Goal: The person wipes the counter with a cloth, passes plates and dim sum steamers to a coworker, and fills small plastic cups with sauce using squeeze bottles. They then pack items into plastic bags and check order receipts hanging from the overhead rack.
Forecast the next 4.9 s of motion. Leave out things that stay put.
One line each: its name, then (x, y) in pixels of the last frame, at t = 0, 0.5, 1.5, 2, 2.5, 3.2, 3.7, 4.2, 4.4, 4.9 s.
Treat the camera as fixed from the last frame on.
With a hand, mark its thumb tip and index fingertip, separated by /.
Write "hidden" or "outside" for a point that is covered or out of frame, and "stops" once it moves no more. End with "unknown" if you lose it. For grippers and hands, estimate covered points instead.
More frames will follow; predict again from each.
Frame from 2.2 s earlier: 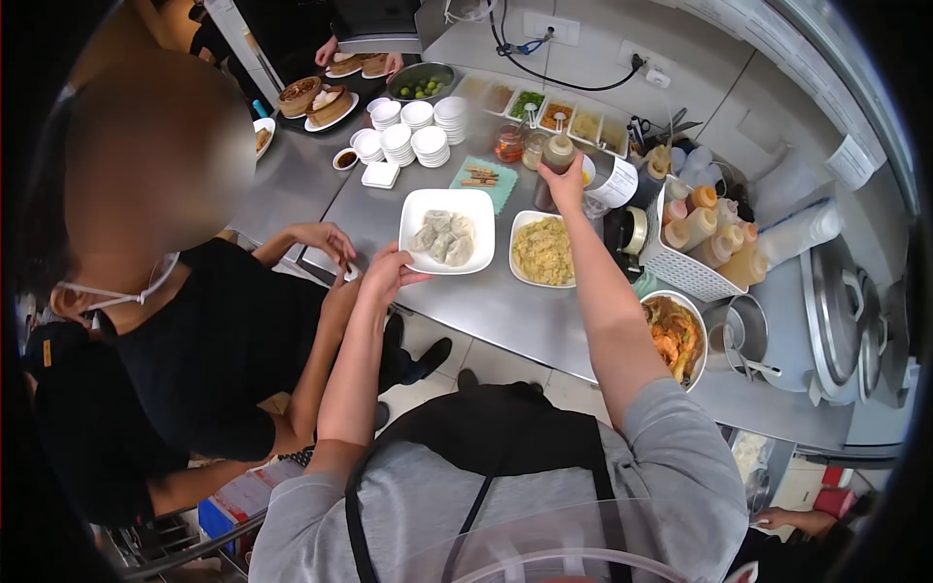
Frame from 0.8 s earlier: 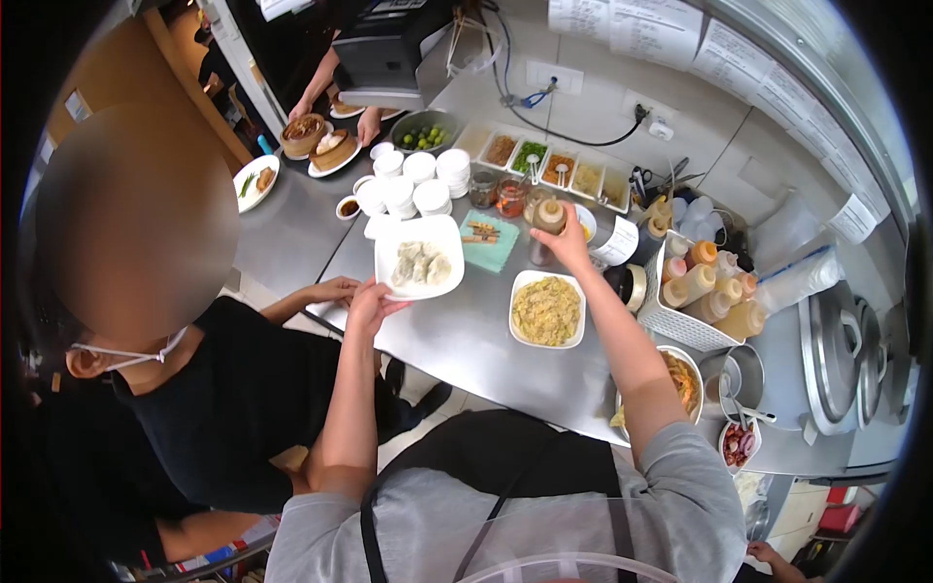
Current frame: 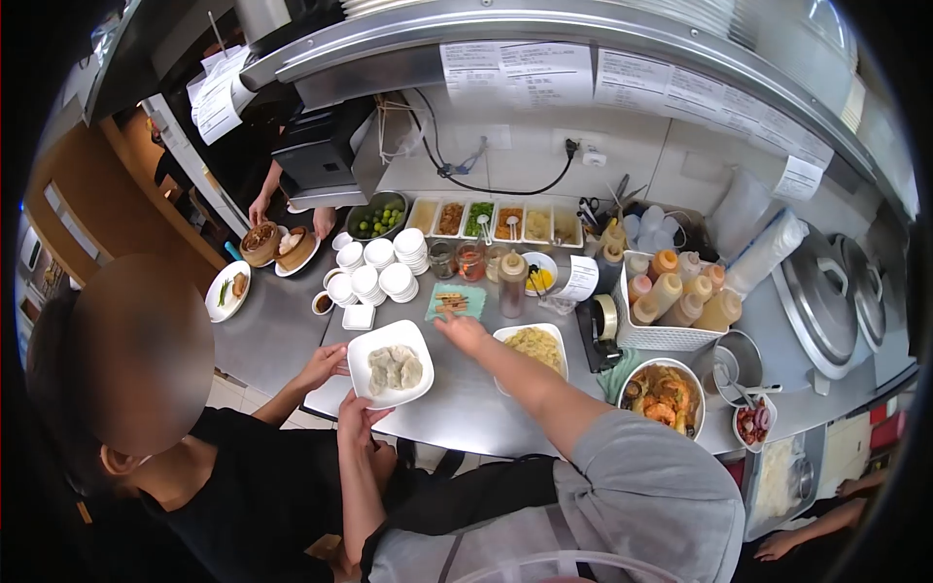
white square bowl of dumplings: (391, 364) (425, 359) (394, 382) (384, 377) (393, 379) (390, 378) (350, 363) (289, 342) (281, 349) (247, 372)
wooden clothespin: hidden hidden hidden hidden hidden (390, 323) (334, 328) hidden hidden hidden
left hand: (370, 401)/(373, 383) (400, 398)/(405, 380) (379, 417)/(381, 403) (373, 409)/(372, 395) (383, 409)/(383, 394) (381, 410)/(380, 394) (357, 391)/(350, 377) (300, 349)/(296, 348) (296, 354)/(294, 353) (380, 193)/(396, 202)
right hand: (451, 330)/(443, 323) (453, 317)/(427, 323) (455, 182)/(485, 122) (455, 365)/(459, 363) (462, 312)/(457, 308) (405, 306)/(401, 304) (398, 316)/(398, 312) (469, 410)/(464, 397) (484, 416)/(480, 400) (521, 414)/(529, 420)

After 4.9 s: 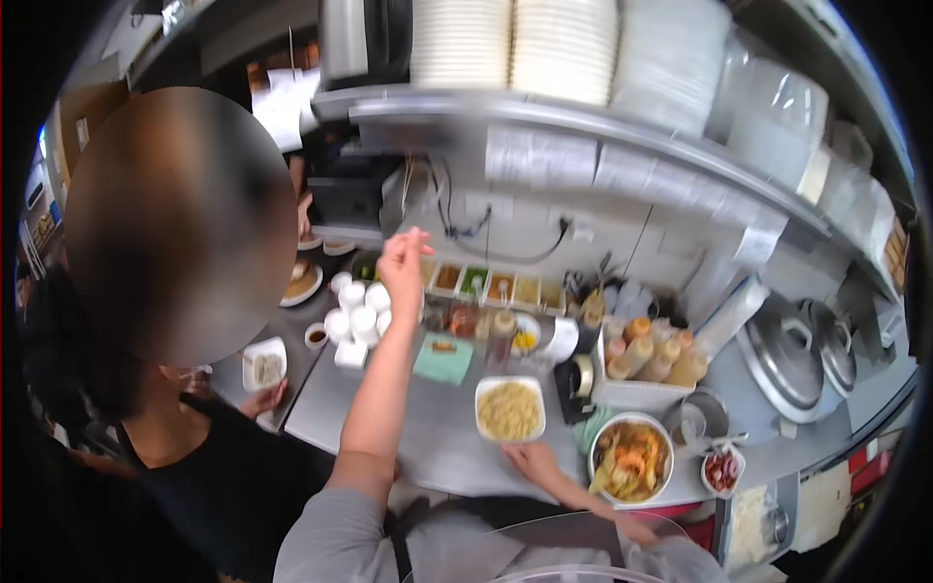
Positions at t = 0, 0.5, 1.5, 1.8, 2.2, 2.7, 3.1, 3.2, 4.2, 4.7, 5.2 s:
white paper order receipt: (513, 154) (512, 164) (506, 163) (504, 167) (504, 165) (504, 164) (505, 173) (497, 195) hidden hidden hidden
left hand: (415, 236)/(425, 246) (485, 193)/(483, 183) (485, 162)/(486, 153) (479, 179)/(466, 171) (476, 205)/(457, 198) (475, 168)/(458, 167) (482, 168)/(474, 161) (479, 178)/(475, 170) (261, 35)/(256, 29) unknown
right hand: (505, 450)/(511, 458) (553, 468)/(552, 462) stops

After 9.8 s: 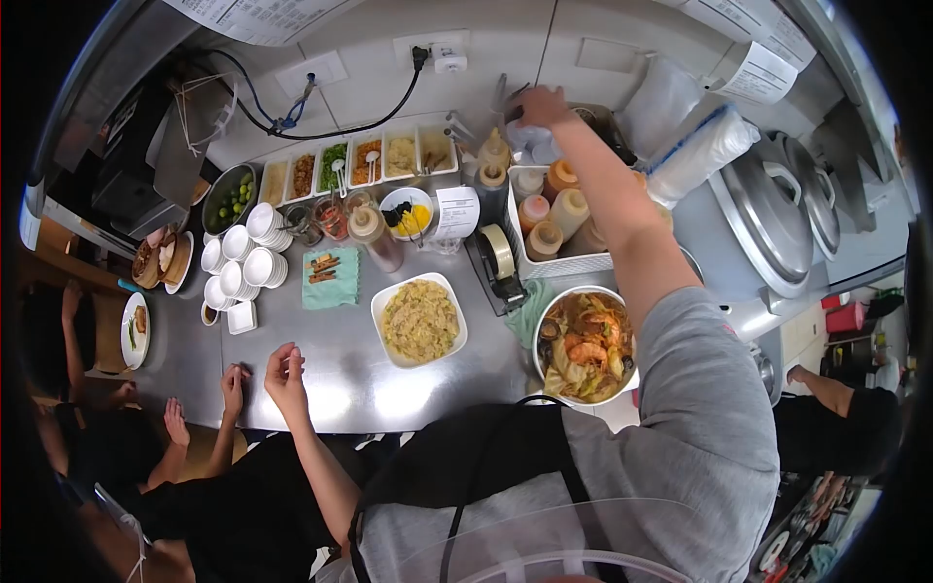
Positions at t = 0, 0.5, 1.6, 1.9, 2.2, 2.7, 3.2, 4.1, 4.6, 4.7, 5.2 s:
small clear plastic sauce cup with hinged lid: hidden hidden (589, 105) (450, 299) (429, 345) (392, 354) (344, 341) (374, 360) (424, 357) stops
squeeze bottle of orange sauce: (651, 226) (651, 226) (651, 226) (651, 226) (638, 228) (654, 189) (594, 186) (489, 353) (519, 298) (518, 294) (503, 303)
left hand: (295, 350)/(294, 346) (304, 337)/(302, 332) (404, 326)/(401, 306) (429, 284)/(447, 257) (409, 327)/(426, 309) (372, 347)/(387, 325) (315, 344)/(335, 322) (338, 359)/(364, 336) (391, 351)/(417, 331) stops
right hand: (525, 126)/(522, 107) (540, 122)/(538, 105) (561, 122)/(582, 87) (487, 308)/(497, 261) (621, 200)/(631, 183) (667, 182)/(713, 163) (633, 218)/(611, 201) (471, 383)/(491, 332) (505, 322)/(456, 321) (503, 320)/(454, 320) (494, 326)/(443, 325)

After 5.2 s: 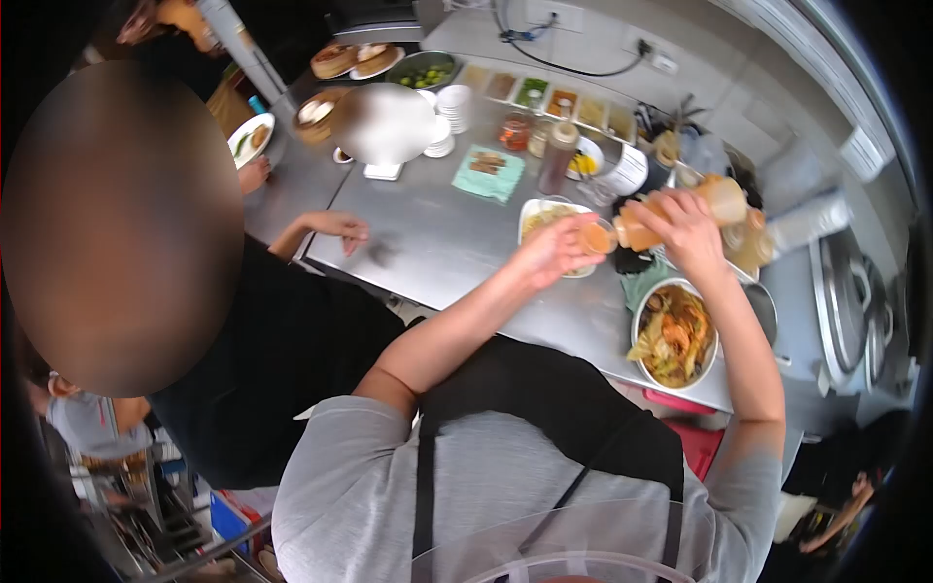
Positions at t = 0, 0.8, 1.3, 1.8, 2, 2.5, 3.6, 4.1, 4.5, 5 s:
small clear plastic sauce cup with hinged lid: (595, 236) (628, 224) (600, 219) (633, 248) (646, 259) (644, 266) (602, 276) (599, 255) (593, 239) (505, 204)
squeeze bottle of orange sauce: (679, 214) (705, 221) (753, 202) (754, 251) stops
left hand: (575, 214)/(595, 218) (599, 202)/(618, 208) (572, 201)/(590, 203) (608, 223)/(621, 222) (615, 233)/(629, 230) (604, 239)/(616, 247) (598, 275)/(599, 264) (597, 255)/(597, 249) (588, 241)/(588, 234) (501, 206)/(497, 201)
right hand: (667, 229)/(638, 204) (700, 223)/(722, 186) (748, 197)/(775, 182) (679, 243)/(705, 203) (626, 282)/(658, 224) (625, 284)/(657, 237) (615, 273)/(617, 269) (601, 253)/(598, 258) (597, 237)/(592, 243) (623, 232)/(617, 255)

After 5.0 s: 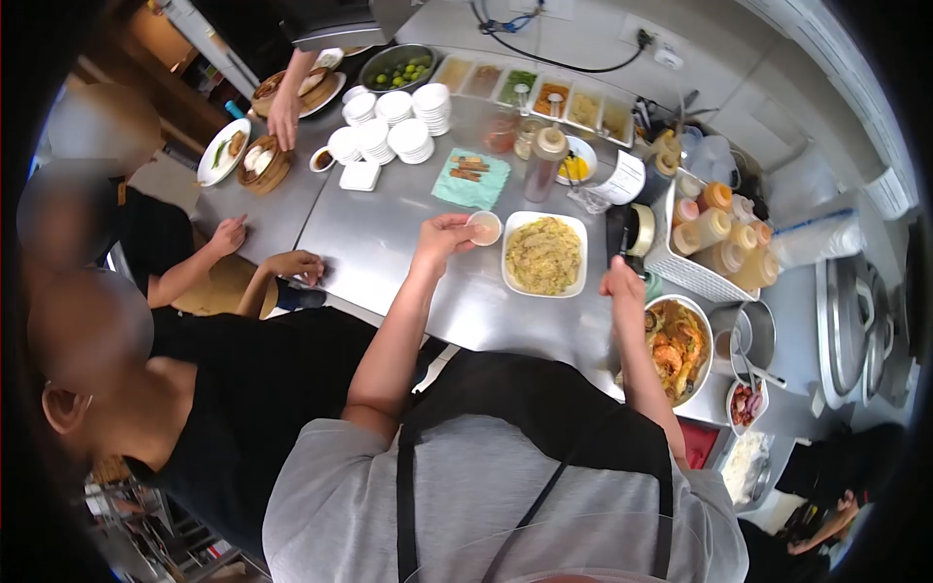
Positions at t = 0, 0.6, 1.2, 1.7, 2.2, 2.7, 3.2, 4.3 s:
small clear plastic sauce cup with hinged lid: (483, 229) (458, 257) (460, 257) (456, 259) (455, 260) (459, 259) (475, 280) (466, 242)
clear plastic bag: hidden hidden hidden hidden (851, 228) (878, 233) (669, 252) (411, 232)
left hand: (479, 229)/(476, 221) (452, 257)/(449, 252) (447, 253)/(444, 250) (446, 254)/(444, 249) (451, 259)/(448, 254) (452, 252)/(450, 250) (584, 335)/(596, 322) (380, 243)/(382, 226)
right hand: (614, 261)/(606, 284) (599, 274)/(595, 289) (606, 212)/(604, 217) (847, 223)/(860, 214) (872, 209)/(871, 207) (889, 221)/(888, 217) (708, 255)/(690, 249) (470, 241)/(470, 224)

